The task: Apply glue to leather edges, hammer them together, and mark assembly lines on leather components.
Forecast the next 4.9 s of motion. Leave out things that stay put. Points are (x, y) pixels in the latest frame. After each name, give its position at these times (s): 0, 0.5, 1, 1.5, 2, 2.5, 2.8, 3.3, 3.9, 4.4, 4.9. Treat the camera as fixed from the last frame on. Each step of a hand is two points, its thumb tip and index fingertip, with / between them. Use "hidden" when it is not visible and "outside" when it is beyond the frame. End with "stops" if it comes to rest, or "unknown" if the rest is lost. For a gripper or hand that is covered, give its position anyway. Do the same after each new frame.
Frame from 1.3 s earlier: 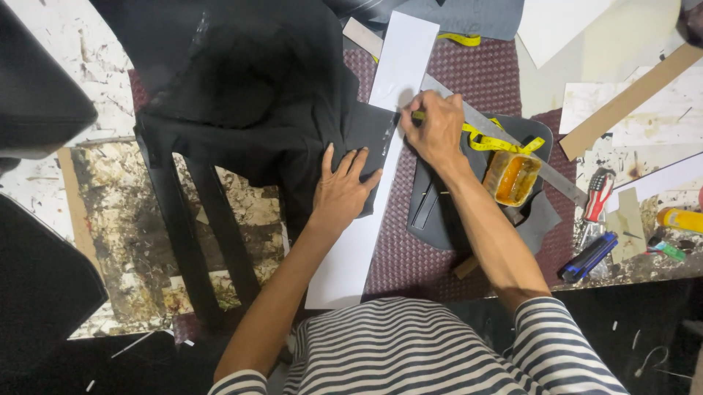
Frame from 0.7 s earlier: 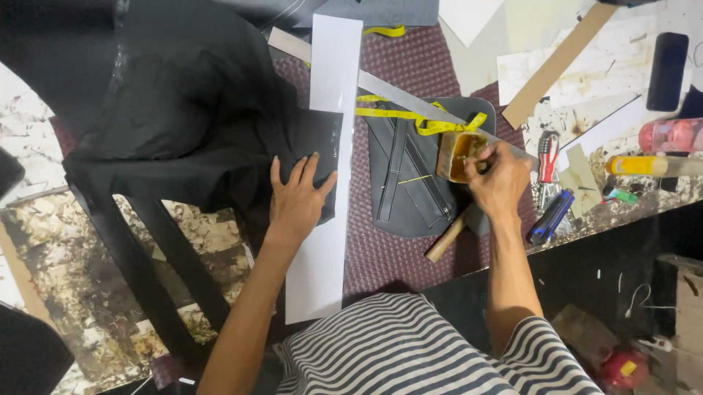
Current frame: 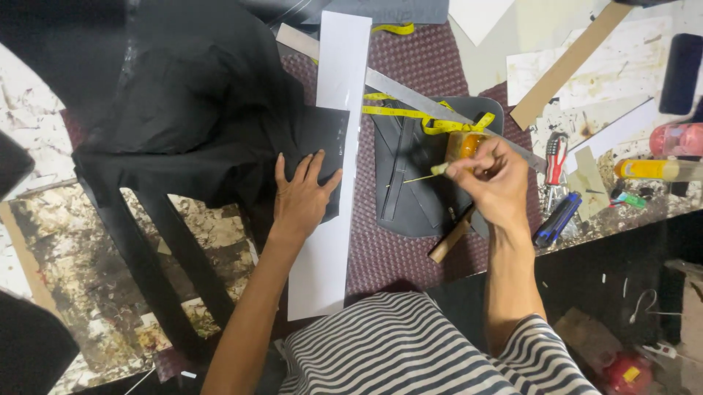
small glue brush: (450, 167) (423, 172) (354, 128) (352, 141) (356, 110) (353, 123) (364, 110) (349, 142) (490, 160) (498, 180) (376, 159)
black fabric bag piece with straps: (198, 113) (195, 114) (185, 116) (186, 118) (184, 119) (183, 119) (183, 118) (185, 117) (199, 111) (198, 106) (197, 116)
left hand: (324, 196)/(337, 175) (324, 197)/(337, 177) (327, 189)/(337, 177) (327, 186)/(338, 176) (327, 187)/(338, 176) (328, 186)/(337, 176) (328, 187)/(338, 176) (328, 185)/(338, 175) (326, 151)/(338, 134) (313, 135)/(324, 95) (351, 208)/(352, 184)
right hand: (449, 172)/(472, 160) (422, 176)/(440, 169) (350, 132)/(359, 121) (345, 142)/(357, 136) (346, 112)/(360, 109) (346, 123)/(360, 119) (356, 115)/(369, 110) (345, 145)/(355, 138) (484, 160)/(500, 156) (490, 182)/(505, 179) (374, 163)/(391, 154)

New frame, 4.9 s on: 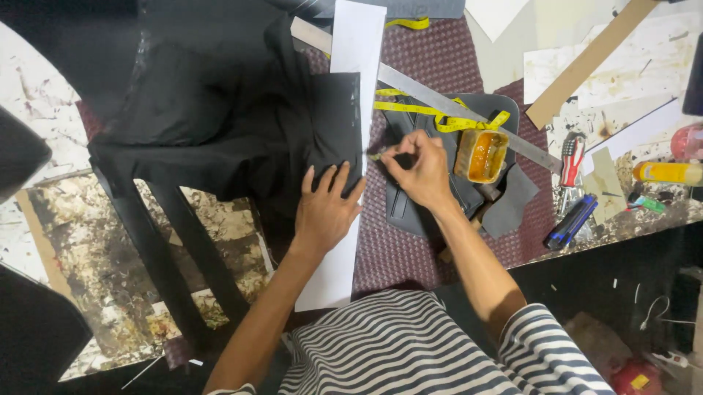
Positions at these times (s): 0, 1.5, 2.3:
small glue brush: (387, 156) (368, 131) (373, 128)
left hand: (360, 204)/(362, 180) (362, 219)/(357, 187) (363, 219)/(357, 187)
right hand: (385, 160)/(403, 151) (360, 133)/(374, 131) (364, 131)/(377, 130)

